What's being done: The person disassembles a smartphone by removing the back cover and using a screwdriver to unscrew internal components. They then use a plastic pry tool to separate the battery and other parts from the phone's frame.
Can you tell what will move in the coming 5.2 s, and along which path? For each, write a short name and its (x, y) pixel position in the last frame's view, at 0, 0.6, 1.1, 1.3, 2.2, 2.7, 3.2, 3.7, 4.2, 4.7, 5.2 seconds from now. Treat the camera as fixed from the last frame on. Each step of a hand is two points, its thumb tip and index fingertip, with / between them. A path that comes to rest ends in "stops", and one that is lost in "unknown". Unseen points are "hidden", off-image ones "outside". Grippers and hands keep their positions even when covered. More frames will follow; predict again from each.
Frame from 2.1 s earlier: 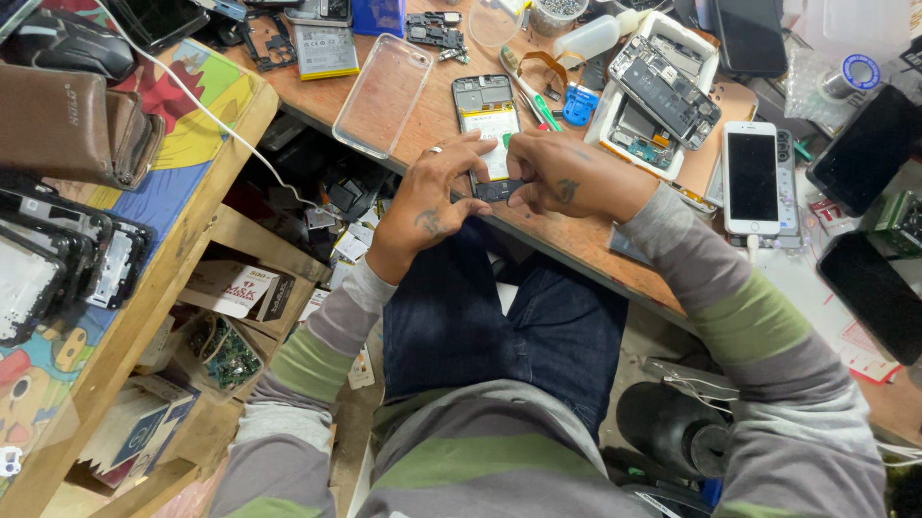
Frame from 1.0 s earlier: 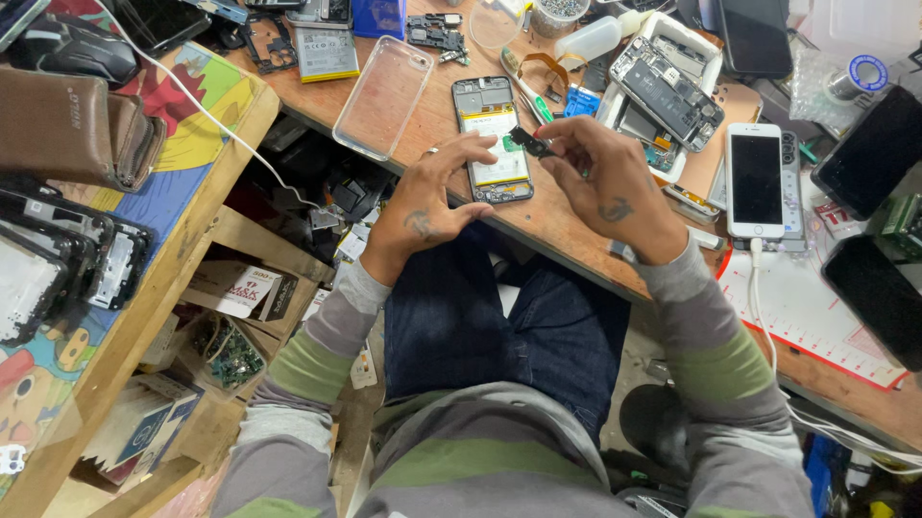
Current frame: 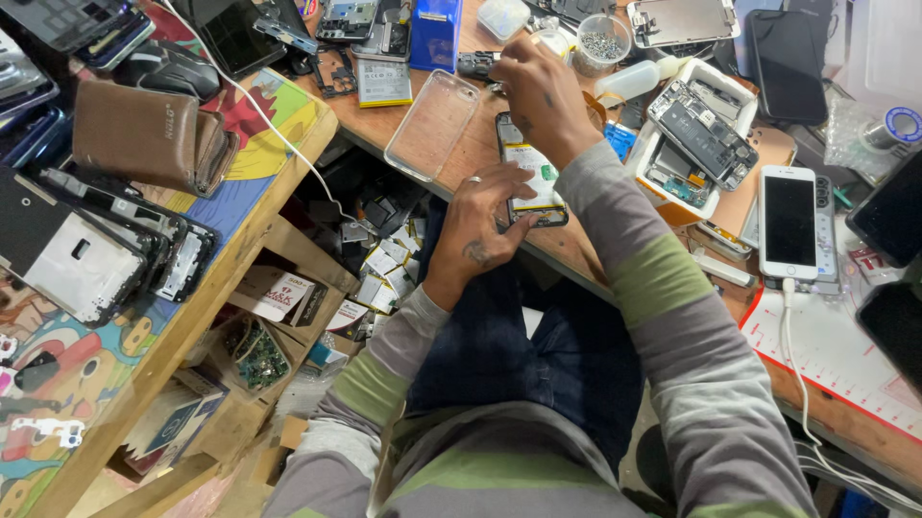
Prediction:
left hand: (532, 220)/(530, 198) (513, 201)/(528, 193) (504, 196)/(528, 181) (504, 198)/(528, 182) (504, 197)/(528, 185) (502, 200)/(528, 186) (504, 198)/(530, 186) stops
right hand: (506, 79)/(497, 72) (568, 203)/(568, 190) (531, 224)/(534, 209) (530, 225)/(533, 208) (527, 220)/(525, 206) (538, 225)/(539, 206) (535, 231)/(532, 217) (539, 223)/(538, 204) (534, 233)/(532, 215) (550, 214)/(548, 200) (534, 243)/(555, 223)

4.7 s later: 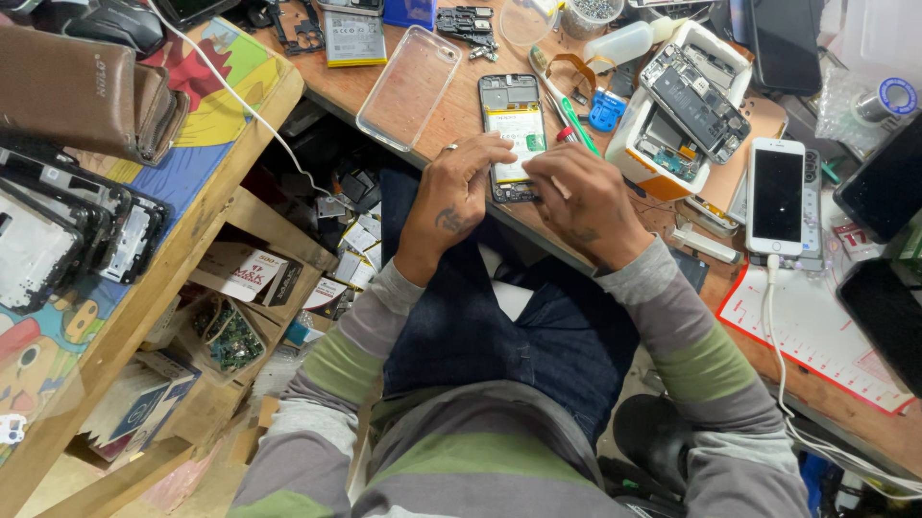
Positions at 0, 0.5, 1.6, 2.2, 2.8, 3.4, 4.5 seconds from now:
left hand: (487, 165)/(508, 155) (487, 163)/(508, 155) (512, 178)/(505, 172) (504, 212)/(502, 174) (506, 216)/(504, 175) (516, 212)/(508, 173) (510, 221)/(509, 168)
right hand: (531, 182)/(529, 166) (514, 213)/(536, 192) (522, 214)/(539, 193) (517, 219)/(540, 192) (542, 213)/(556, 192) (524, 221)/(545, 188) (533, 220)/(531, 197)

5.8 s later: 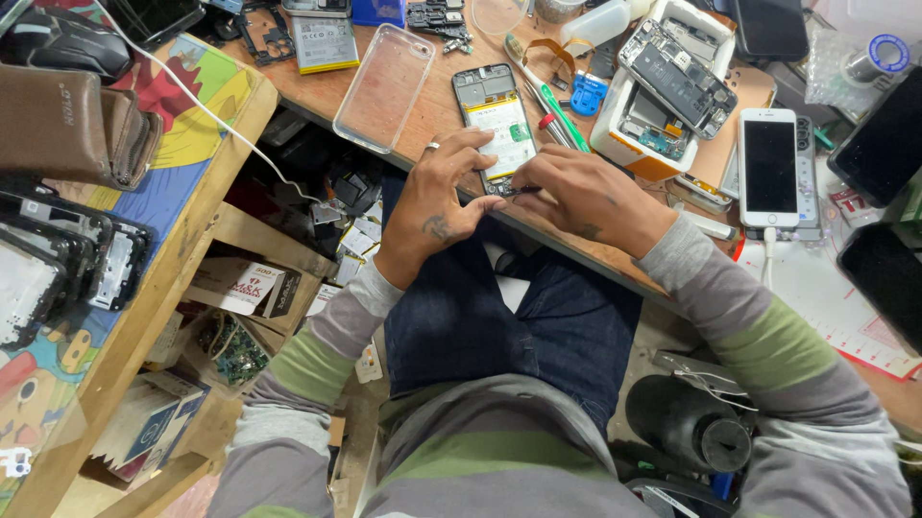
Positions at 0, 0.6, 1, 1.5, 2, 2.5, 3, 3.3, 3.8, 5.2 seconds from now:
opened smartphone with white battery: (496, 128) (497, 128) (497, 129) (498, 126) (502, 132) (500, 129) (502, 135) (505, 135) (522, 128) (492, 113)
small charging port circuit board: (501, 186) (504, 189) (501, 189) (500, 189) (494, 78) (461, 53) stops
left hand: (502, 207)/(491, 165) (495, 177)/(495, 164) (493, 174)/(495, 163) (493, 175)/(495, 163) (492, 173)/(493, 164) (488, 171)/(491, 161) (469, 179)/(470, 142) (480, 186)/(461, 134) (485, 136)/(459, 106) (494, 154)/(483, 134)
right hand: (522, 203)/(524, 184) (521, 199)/(521, 182) (525, 201)/(523, 181) (525, 203)/(516, 186) (508, 87)/(515, 73) (504, 43)/(493, 34) (563, 185)/(550, 162) (549, 190)/(551, 161) (541, 200)/(551, 177) (534, 154)/(541, 138)

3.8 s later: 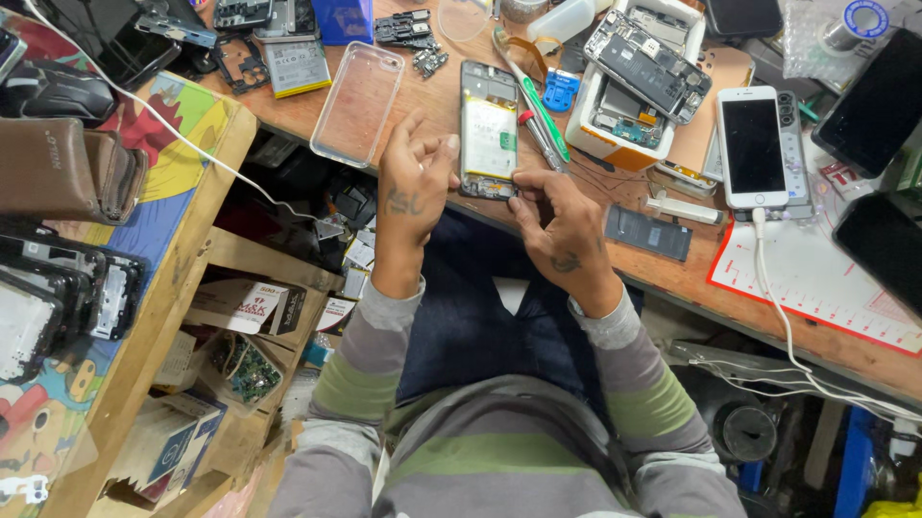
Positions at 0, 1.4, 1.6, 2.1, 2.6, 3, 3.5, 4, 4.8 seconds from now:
opened smartphone with white battery: (488, 131) (457, 119) (453, 125) (456, 128) (442, 140) (444, 150) (440, 154) (435, 162) (436, 162)
left hand: (454, 142)/(429, 115) (464, 159)/(452, 141) (466, 161)/(451, 141) (485, 180)/(460, 150) (465, 140)/(473, 133) (456, 140)/(465, 124) (453, 149)/(468, 124) (444, 156)/(464, 131) (441, 150)/(459, 130)
right hand: (513, 200)/(520, 176) (503, 156)/(508, 139) (497, 156)/(503, 140) (494, 143)/(497, 131) (483, 156)/(492, 150) (491, 149)/(496, 147) (470, 152)/(474, 131) (475, 150)/(477, 145) (467, 185)/(467, 167)

